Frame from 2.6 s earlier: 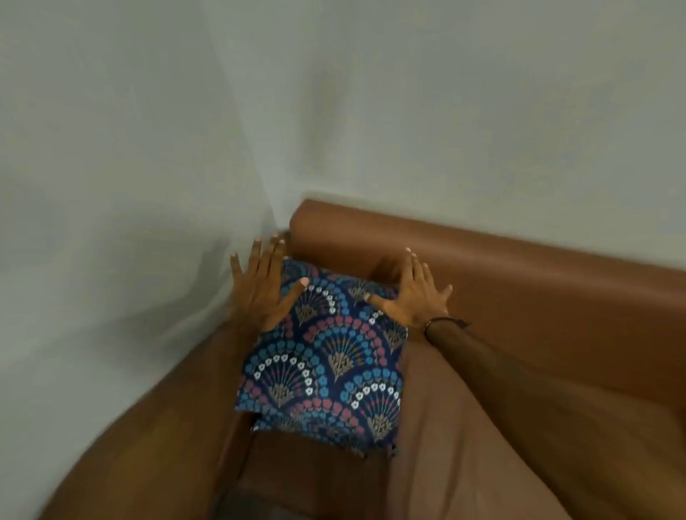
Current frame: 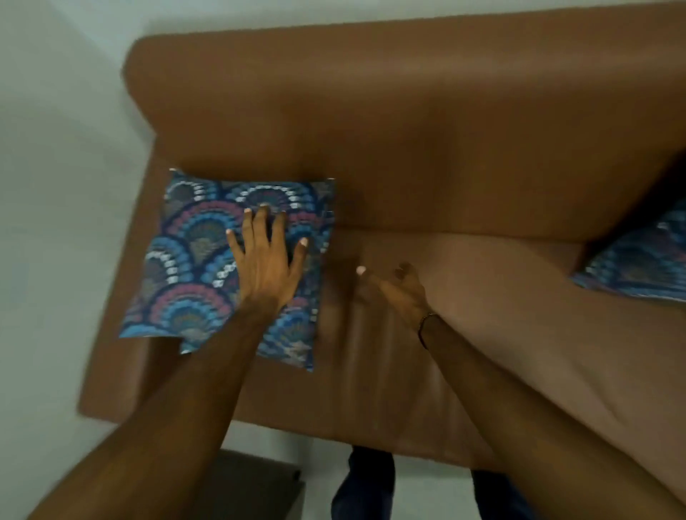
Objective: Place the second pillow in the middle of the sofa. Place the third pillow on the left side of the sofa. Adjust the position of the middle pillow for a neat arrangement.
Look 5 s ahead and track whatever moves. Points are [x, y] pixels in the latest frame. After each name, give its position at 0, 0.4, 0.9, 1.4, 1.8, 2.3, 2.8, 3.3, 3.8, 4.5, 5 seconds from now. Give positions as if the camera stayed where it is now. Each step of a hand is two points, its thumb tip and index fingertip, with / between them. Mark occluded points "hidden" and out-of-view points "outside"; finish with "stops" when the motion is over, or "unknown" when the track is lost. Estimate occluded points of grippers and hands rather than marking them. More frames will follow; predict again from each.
blue fan-patterned pillow: [236, 257] [247, 266] [372, 221] [474, 225] [499, 224] [499, 224] [499, 224] [499, 224] [483, 218] [483, 210] [506, 210]
blue fan-patterned pillow: [281, 341] [281, 341] [281, 341] [281, 341] [256, 286] [272, 287] [258, 202] [241, 200] [253, 204] stops
blue fan-patterned pillow: [648, 257] [648, 257] [648, 257] [648, 257] [648, 257] [648, 257] [648, 257] [648, 257] [648, 257] [648, 257] outside
left hand: [297, 240]/[274, 220] [210, 227]/[174, 216] [333, 231]/[298, 197] [435, 241]/[411, 206] [311, 247]/[287, 235] [231, 233]/[218, 240] [212, 216]/[183, 193] [269, 260]/[253, 253] [438, 247]/[390, 189] [468, 283]/[444, 273] outside/[656, 200]
right hand: [362, 271]/[389, 266] [256, 244]/[281, 245] [426, 259]/[439, 226] [521, 265]/[549, 229] [399, 292]/[404, 292] [264, 258]/[283, 248] [267, 237]/[298, 205] [324, 262]/[337, 240] [540, 261]/[602, 236] [553, 279]/[586, 251] outside

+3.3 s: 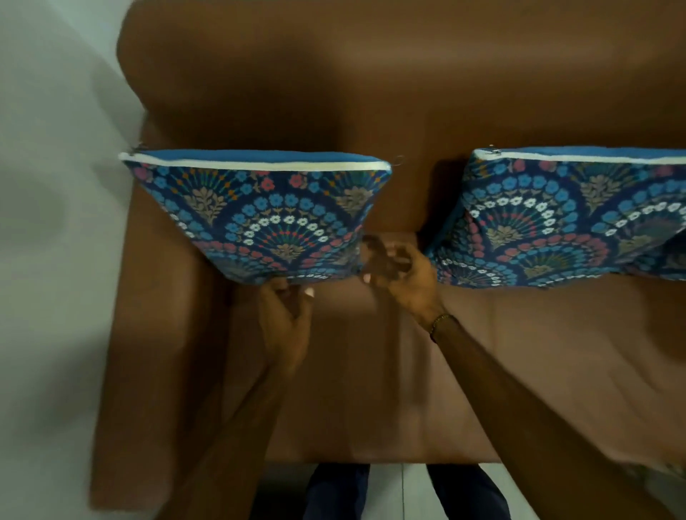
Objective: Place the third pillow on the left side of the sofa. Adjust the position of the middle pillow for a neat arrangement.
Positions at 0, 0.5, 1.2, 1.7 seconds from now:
blue fan-patterned pillow: [557, 218] [538, 217] [554, 212] [597, 214]
blue fan-patterned pillow: [268, 217] [290, 222] stops
blue fan-patterned pillow: [665, 257] [665, 257] [665, 257] outside
left hand: [321, 289]/[296, 281] [516, 257]/[455, 195] [546, 292]/[516, 282] outside
right hand: [382, 283]/[392, 255] [617, 262]/[668, 231] [621, 277]/[645, 245] outside

